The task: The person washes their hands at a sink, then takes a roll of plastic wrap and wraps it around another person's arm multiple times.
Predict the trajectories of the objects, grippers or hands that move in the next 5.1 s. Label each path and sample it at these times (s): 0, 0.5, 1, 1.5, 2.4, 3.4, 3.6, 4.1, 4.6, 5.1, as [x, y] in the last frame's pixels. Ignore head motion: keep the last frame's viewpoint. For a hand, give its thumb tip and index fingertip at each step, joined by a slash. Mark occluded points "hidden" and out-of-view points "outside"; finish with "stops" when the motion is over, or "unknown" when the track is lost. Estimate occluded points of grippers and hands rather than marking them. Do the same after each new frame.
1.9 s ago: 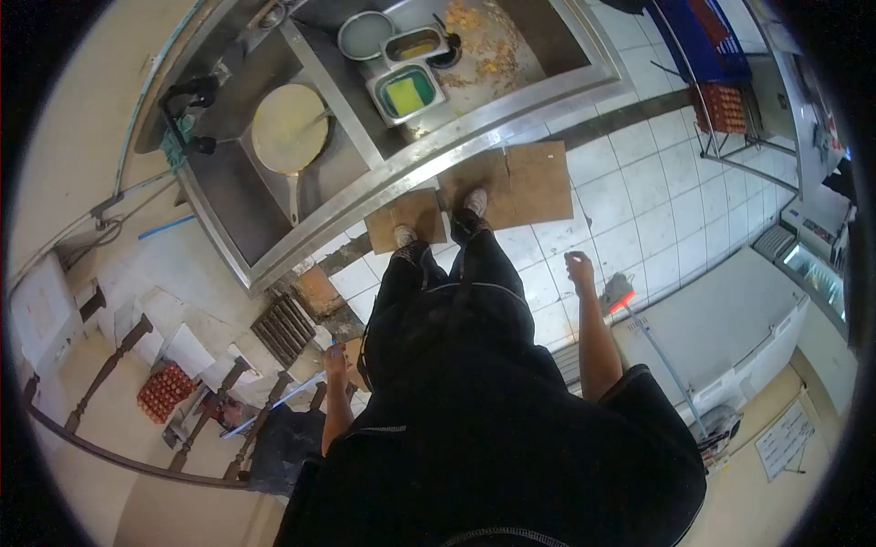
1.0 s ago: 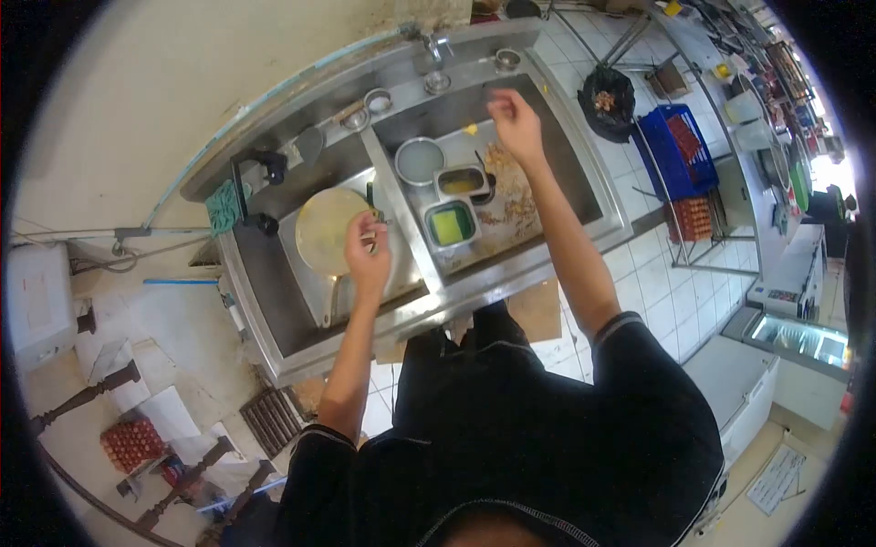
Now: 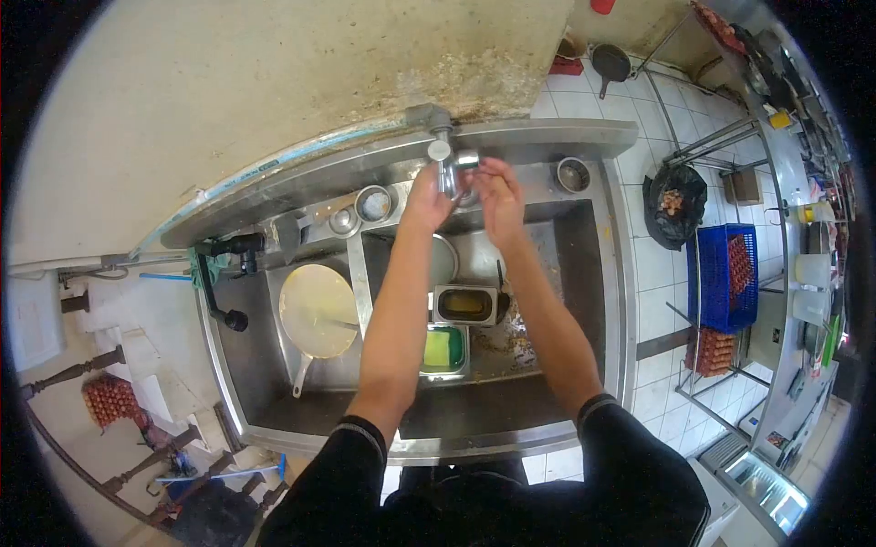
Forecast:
left hand: [445, 158]/[453, 157] [429, 184]/[449, 175] [453, 165]/[466, 170] [442, 172]/[450, 165] [460, 177]/[450, 168] [460, 194]/[468, 190] [464, 182]/[477, 170] [454, 165]/[472, 159] [442, 165]/[452, 162] [434, 381]/[445, 373]
right hand: [487, 173]/[485, 165] [422, 159]/[407, 163] [478, 189]/[472, 183] [461, 167]/[450, 161] [458, 178]/[453, 168] [445, 183]/[439, 181] [463, 184]/[452, 181] [492, 171]/[489, 162] [469, 149]/[483, 163] [534, 376]/[519, 368]

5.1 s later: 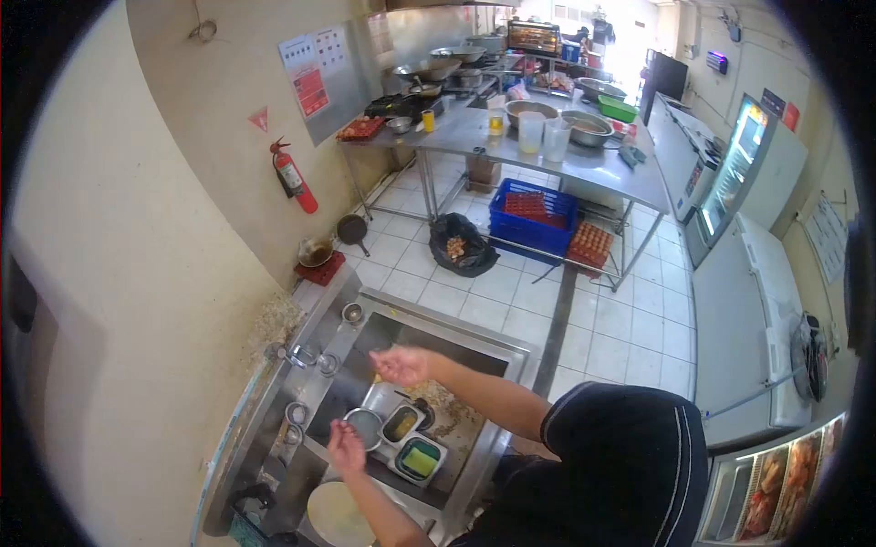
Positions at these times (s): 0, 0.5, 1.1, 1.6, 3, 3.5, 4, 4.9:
left hand: [351, 422]/[357, 418] [393, 438]/[390, 440] [417, 461]/[412, 451] [289, 491]/[295, 466] [382, 527]/[380, 524] [516, 482]/[505, 461] [631, 427]/[622, 414] [662, 158]/[657, 128]
right hand: [372, 375]/[372, 382] [414, 427]/[430, 420] [451, 447]/[445, 441] [456, 376]/[461, 409] [693, 466]/[687, 478] [661, 426]/[652, 427] [653, 407]/[654, 391] [800, 404]/[810, 396]

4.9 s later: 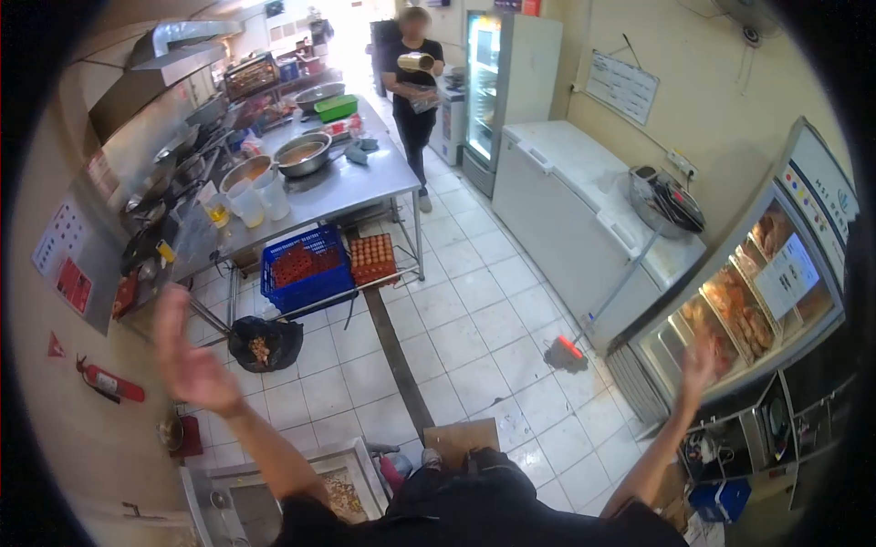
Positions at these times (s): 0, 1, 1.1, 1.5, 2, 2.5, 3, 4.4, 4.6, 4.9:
roll of plastic wrap: [416, 62] [416, 62] [416, 62] [416, 62] [679, 434] outside outside hidden hidden hidden
left hand: [197, 356]/[173, 305] [442, 489]/[515, 425] [480, 504]/[557, 441] [448, 214]/[450, 200] [578, 428]/[585, 388] outside/[590, 538] outside outside unknown

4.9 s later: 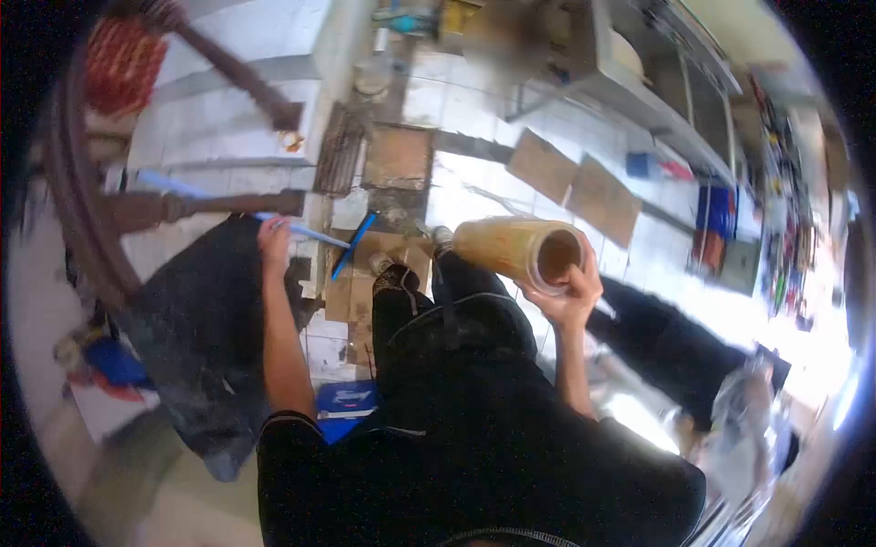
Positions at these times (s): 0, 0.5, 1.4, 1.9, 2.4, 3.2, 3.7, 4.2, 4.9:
roll of plastic wrap: [517, 250] [676, 400] [694, 450] [713, 468] [673, 434] [681, 459] [696, 490] [692, 492] [675, 495]
left hand: [287, 223]/[283, 219] [528, 346]/[558, 287] [593, 386]/[629, 364] [563, 275]/[562, 263] [539, 340]/[564, 324] [616, 335]/[611, 345] [656, 434]/[675, 414] [663, 423]/[658, 420] [709, 396]/[707, 400]
right hand: [521, 278]/[554, 252] [573, 360]/[591, 366] [623, 397]/[629, 404] [625, 393]/[629, 407] [611, 404]/[615, 415] [644, 448]/[643, 458] [644, 464]/[652, 443] [644, 460]/[652, 448] [634, 495]/[658, 463]

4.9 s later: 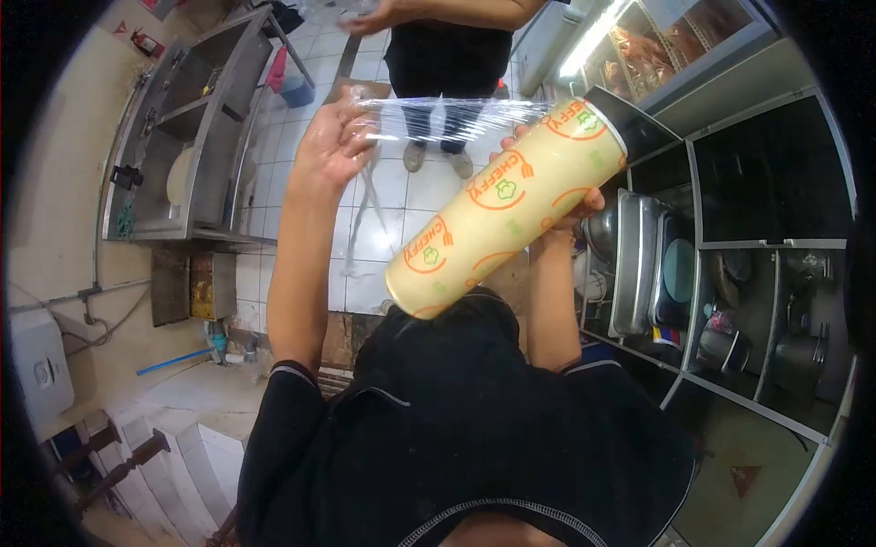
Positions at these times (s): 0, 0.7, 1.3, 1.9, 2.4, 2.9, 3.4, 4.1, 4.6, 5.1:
roll of plastic wrap: [508, 204] [505, 184] [528, 163] [533, 194] [511, 181] [592, 122] [661, 130] [692, 137] [669, 128] [700, 129]
left hand: [353, 89]/[357, 95] outside [304, 66]/outside [361, 2]/[363, 74] unknown
right hand: [596, 195]/[538, 127] [497, 148]/[446, 147] [505, 155]/[456, 162] [497, 175]/[449, 198] [461, 185]/[411, 196] [576, 163]/[522, 113] [658, 165]/[592, 109] [696, 171]/[616, 103] [753, 148]/[650, 52] [676, 158]/[637, 109]

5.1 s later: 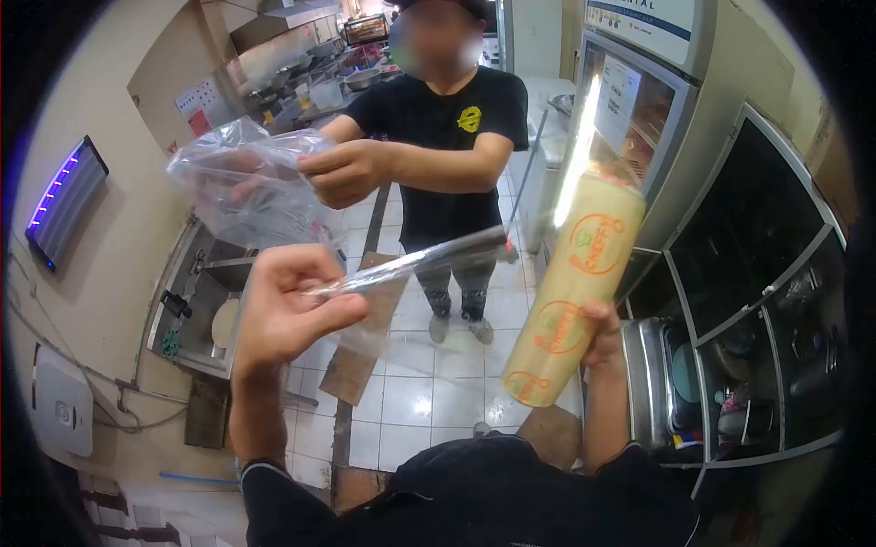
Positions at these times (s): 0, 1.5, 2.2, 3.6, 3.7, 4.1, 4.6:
roll of plastic wrap: [575, 287] [517, 291] [567, 248] [557, 274] [561, 257] [547, 224] [504, 271]
left hand: [362, 300]/[338, 305] [72, 190]/[70, 203] [112, 192]/[128, 168] [165, 231]/[183, 252] [163, 223]/[182, 241] [218, 288]/[228, 296] [258, 352]/[265, 357]
right hand: [591, 304]/[565, 272] [553, 283]/[516, 268] [654, 234]/[584, 185] [637, 251]/[562, 220] [631, 224]/[560, 201] [561, 213]/[539, 209] [503, 273]/[499, 256]

